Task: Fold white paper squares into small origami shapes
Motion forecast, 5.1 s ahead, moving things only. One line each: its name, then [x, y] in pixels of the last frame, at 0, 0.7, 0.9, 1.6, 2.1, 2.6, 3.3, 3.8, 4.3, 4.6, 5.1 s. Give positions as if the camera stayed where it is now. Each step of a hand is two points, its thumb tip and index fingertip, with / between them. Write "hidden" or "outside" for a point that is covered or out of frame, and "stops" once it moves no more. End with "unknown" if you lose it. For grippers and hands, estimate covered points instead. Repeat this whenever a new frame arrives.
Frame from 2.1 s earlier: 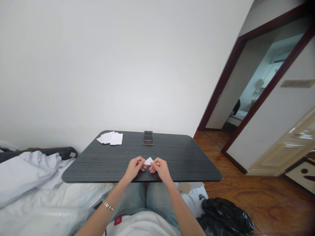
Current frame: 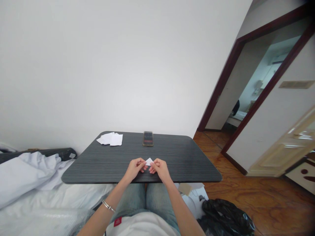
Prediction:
left hand: [146, 162]/[146, 165] [144, 159]/[147, 160] [148, 164]/[148, 168] [147, 162]/[145, 166] [148, 163]/[146, 167] [148, 163]/[146, 167] [148, 164]/[147, 167] [145, 161]/[146, 166] [144, 159]/[148, 163] [146, 161]/[148, 160] [147, 164]/[148, 158]

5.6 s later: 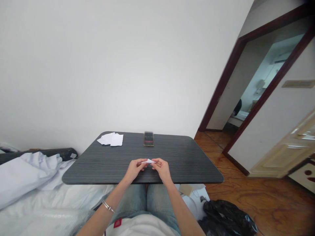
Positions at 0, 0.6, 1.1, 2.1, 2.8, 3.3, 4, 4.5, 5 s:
left hand: [147, 163]/[149, 160] [146, 163]/[149, 158] [146, 163]/[149, 157] [146, 162]/[150, 165] [146, 161]/[148, 166] [149, 167]/[146, 169] [149, 167]/[147, 171] [150, 169]/[147, 173] [147, 163]/[145, 167]
right hand: [152, 164]/[152, 161] [152, 163]/[151, 161] [153, 163]/[153, 161] [151, 165]/[146, 161] [151, 163]/[150, 164] [150, 164]/[150, 169] [151, 164]/[151, 168] stops

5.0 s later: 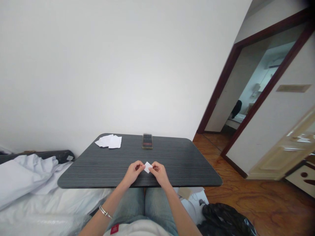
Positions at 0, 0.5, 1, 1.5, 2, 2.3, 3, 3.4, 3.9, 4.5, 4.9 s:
left hand: [145, 166]/[144, 170] [146, 167]/[145, 172] [146, 166]/[147, 171] [148, 170]/[146, 174] [147, 168]/[145, 172] [147, 166]/[146, 172] [146, 166]/[145, 171] [146, 166]/[146, 170] [147, 169]/[147, 169] [146, 168]/[147, 169] [147, 169]/[147, 163]
right hand: [150, 168]/[152, 171] [149, 168]/[150, 173] [151, 166]/[152, 171] [152, 165]/[153, 170] [150, 166]/[150, 171] [150, 167]/[151, 173] [148, 170]/[148, 173] [145, 174]/[148, 176] [149, 167]/[147, 168] [150, 168]/[151, 164] [152, 167]/[153, 162]

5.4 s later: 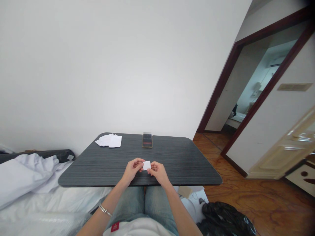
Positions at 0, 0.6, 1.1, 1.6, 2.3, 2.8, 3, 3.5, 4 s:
right hand: [148, 170]/[148, 168] [151, 166]/[149, 165] [150, 166]/[151, 161] [149, 168]/[149, 169] [152, 163]/[151, 168] [152, 163]/[151, 168] [152, 164]/[151, 168] [150, 167]/[150, 164] [150, 169]/[149, 167]

